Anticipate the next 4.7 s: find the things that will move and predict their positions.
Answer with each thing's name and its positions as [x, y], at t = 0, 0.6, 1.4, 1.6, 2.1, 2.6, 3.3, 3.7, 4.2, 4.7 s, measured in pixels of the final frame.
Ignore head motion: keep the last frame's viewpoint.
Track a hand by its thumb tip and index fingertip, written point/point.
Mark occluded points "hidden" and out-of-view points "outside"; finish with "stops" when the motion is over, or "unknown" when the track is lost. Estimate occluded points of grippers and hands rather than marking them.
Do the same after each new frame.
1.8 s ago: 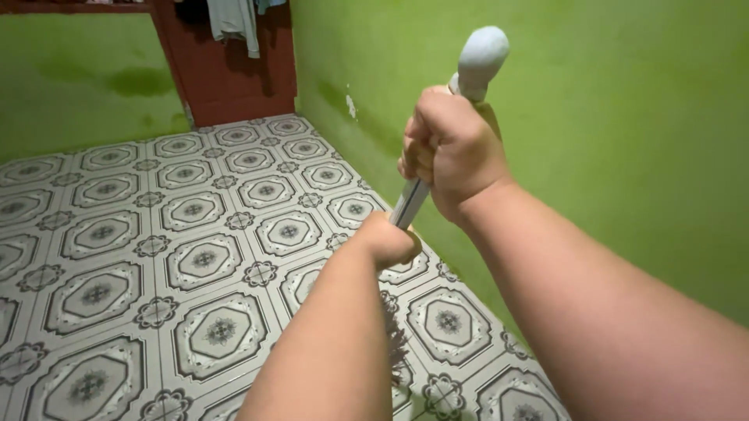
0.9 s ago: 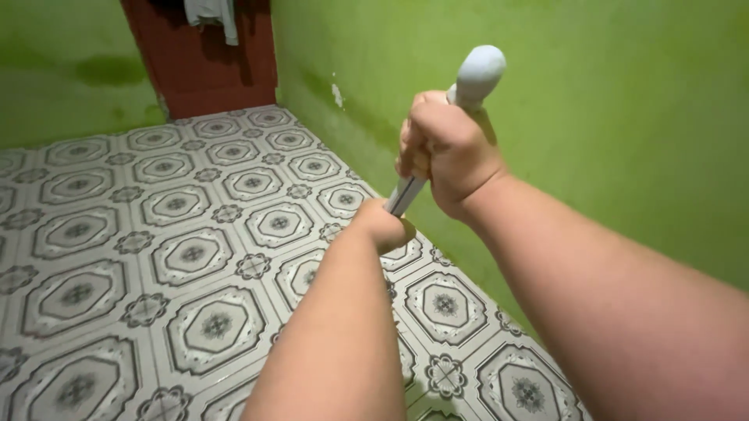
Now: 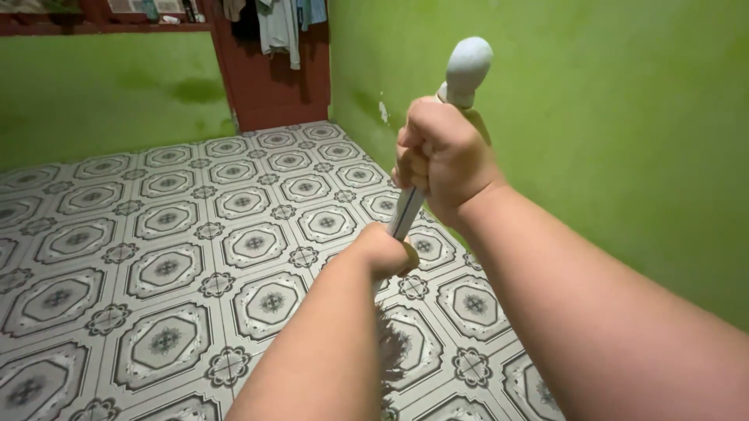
string mop with gray handle: [403, 222] [412, 220] [428, 225] [430, 220] [387, 237] [374, 229] [412, 252] [413, 254] [412, 257] [373, 242]
left hand: [411, 265]/[405, 267] [416, 259]/[413, 259] [433, 253]/[430, 245] [432, 251]/[429, 247] [399, 271]/[394, 271] [391, 264]/[386, 268] [421, 275]/[416, 270] [417, 282]/[414, 278] [411, 291]/[409, 290] [380, 270]/[383, 268]
right hand: [412, 120]/[423, 143] [428, 116]/[436, 139] [451, 139]/[461, 164] [452, 135]/[468, 153] [386, 131]/[399, 159] [368, 108]/[370, 134] [433, 182]/[442, 197] [436, 174]/[451, 187] [443, 159]/[459, 179] [384, 129]/[397, 162]

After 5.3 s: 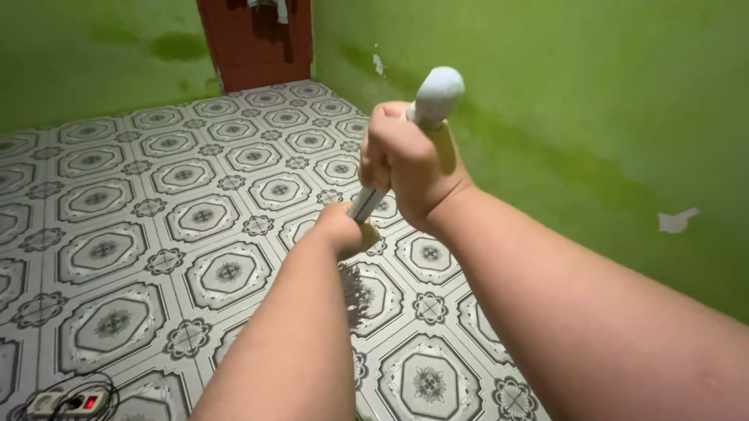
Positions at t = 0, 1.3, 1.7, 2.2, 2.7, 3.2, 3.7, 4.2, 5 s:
string mop with gray handle: [362, 209] [351, 224] [388, 207] [406, 175] [404, 178] [438, 169] [459, 157] [459, 162] [499, 151]
left hand: [372, 237]/[367, 234] [365, 252]/[358, 249] [404, 244]/[398, 245] [418, 215]/[412, 212] [414, 211]/[410, 211] [442, 212]/[440, 211] [465, 210]/[464, 205] [470, 208]/[468, 205] [510, 200]/[509, 194]
right hand: [371, 127]/[385, 154] [355, 151]/[366, 177] [377, 106]/[391, 126] [401, 61]/[409, 81] [402, 88]/[407, 112] [459, 70]/[455, 88] [476, 42]/[478, 58] [467, 52]/[466, 72] [512, 48]/[508, 69]

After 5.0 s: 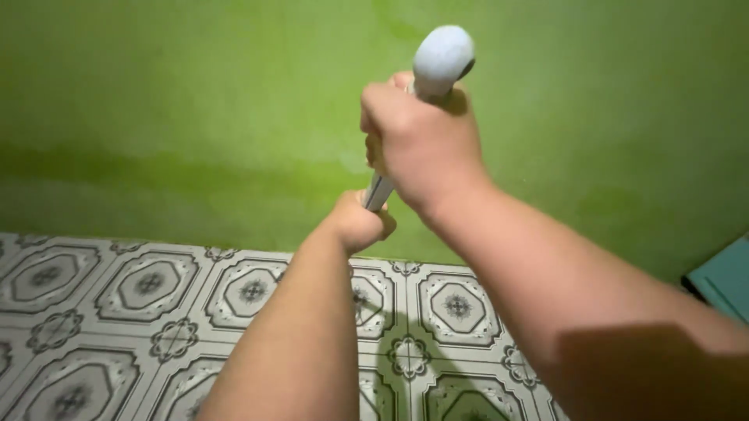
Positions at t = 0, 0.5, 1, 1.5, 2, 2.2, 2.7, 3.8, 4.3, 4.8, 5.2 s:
string mop with gray handle: [376, 199] [405, 182] [441, 194] [434, 182] [420, 170] [412, 157] [412, 151] [446, 158] [422, 142] [435, 121] [455, 133]
left hand: [389, 226]/[383, 221] [415, 212]/[410, 205] [448, 234]/[443, 225] [438, 227]/[433, 217] [429, 209]/[429, 199] [426, 199]/[423, 191] [423, 190]/[420, 182] [453, 199]/[449, 196] [436, 183]/[433, 174] [450, 164]/[445, 163] [467, 173]/[461, 173]
right hand: [371, 98]/[381, 126] [421, 89]/[430, 112] [462, 92]/[471, 114] [454, 63]/[464, 87] [426, 86]/[431, 106] [418, 72]/[419, 94] [421, 69]/[419, 92] [463, 59]/[468, 85] [428, 61]/[431, 78] [443, 24]/[442, 44] [471, 48]/[477, 69]

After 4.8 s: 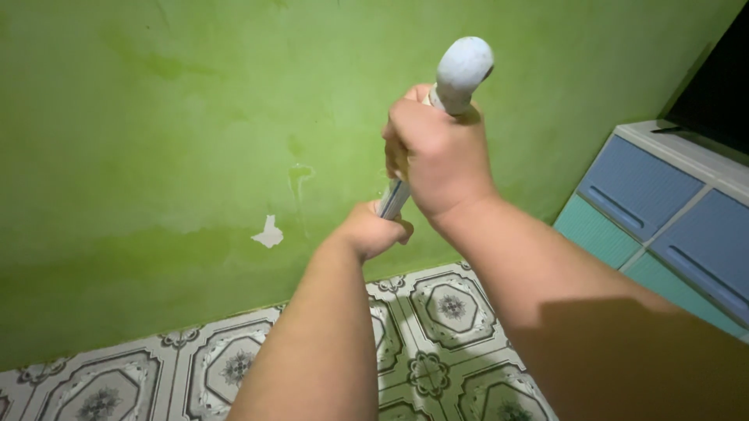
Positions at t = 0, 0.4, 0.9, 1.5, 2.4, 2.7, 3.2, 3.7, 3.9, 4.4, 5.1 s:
string mop with gray handle: [392, 205] [422, 220] [461, 259] [409, 202] [358, 195] [389, 185] [465, 185] [435, 169] [419, 169] [399, 172] [481, 165]
left hand: [409, 235]/[402, 232] [432, 244]/[423, 241] [467, 281]/[447, 277] [422, 231]/[414, 230] [378, 224]/[374, 219] [404, 215]/[393, 213] [465, 214]/[457, 214] [441, 199]/[433, 199] [429, 197]/[422, 194] [413, 199]/[407, 194] [478, 210]/[469, 213]
right hand: [400, 109]/[402, 135] [450, 145]/[463, 171] [523, 151]/[534, 180] [427, 114]/[432, 137] [367, 136]/[370, 157] [402, 106]/[409, 126] [514, 74]/[518, 97] [464, 68]/[472, 89] [437, 85]/[444, 106] [419, 92]/[424, 114] [519, 47]/[530, 68]

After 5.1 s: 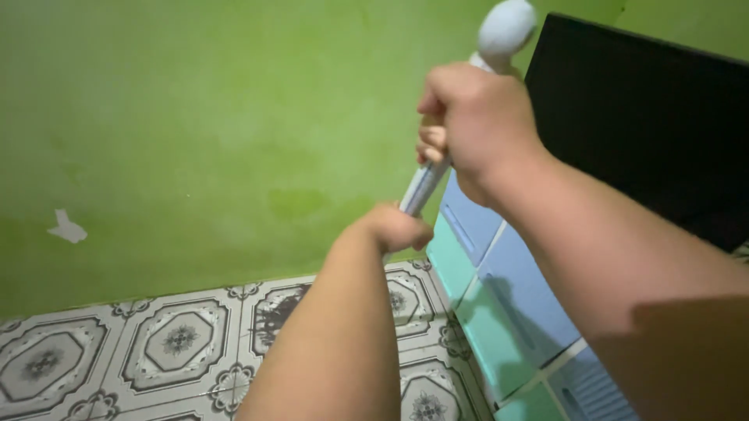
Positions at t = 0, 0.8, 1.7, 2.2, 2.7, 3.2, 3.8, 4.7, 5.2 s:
string mop with gray handle: [417, 196] [432, 166] [451, 169] [455, 161] [474, 153] [490, 175] [524, 168] [505, 193] [532, 206]
left hand: [425, 239]/[418, 241] [436, 204]/[430, 201] [455, 211]/[450, 211] [459, 205]/[452, 205] [474, 188]/[469, 185] [491, 208]/[486, 206] [518, 210]/[515, 207] [515, 213]/[509, 204] [528, 239]/[516, 237]
right hand: [430, 88]/[440, 108] [453, 81]/[452, 101] [468, 67]/[477, 84] [467, 58]/[474, 80] [496, 83]/[505, 99] [517, 118]/[529, 131] [559, 76]/[569, 97] [533, 138]/[544, 152] [582, 129]/[589, 148]

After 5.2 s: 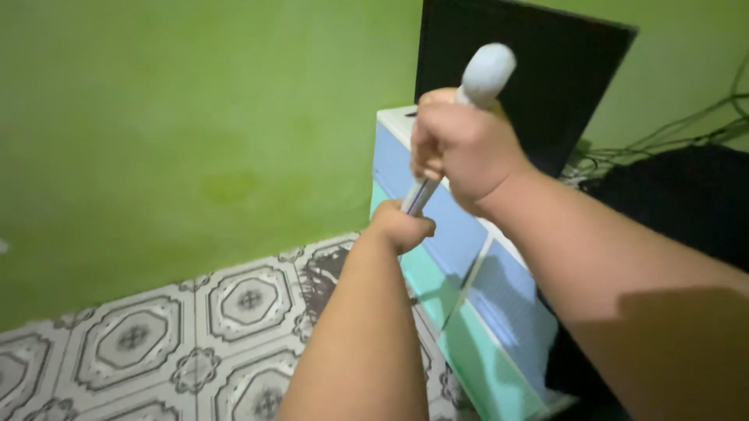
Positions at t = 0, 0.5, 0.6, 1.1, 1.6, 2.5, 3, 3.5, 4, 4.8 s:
string mop with gray handle: [415, 201] [432, 225] [432, 224] [416, 236] [382, 228] [317, 208] [305, 252] [228, 239] [192, 250] [173, 285]
left hand: [431, 230]/[422, 228] [438, 255]/[431, 251] [438, 256]/[430, 254] [425, 263]/[419, 264] [398, 246]/[390, 241] [335, 236]/[335, 240] [333, 264]/[328, 255] [292, 281]/[280, 274] [243, 279]/[239, 280] [224, 294]/[227, 283]
right hand: [422, 124]/[433, 145] [460, 126]/[478, 157] [461, 123]/[477, 155] [438, 144]/[456, 175] [382, 157]/[397, 183] [327, 61]/[344, 106] [278, 163]/[301, 196] [148, 109]/[173, 171] [104, 48]/[144, 109] [81, 204]/[111, 227]

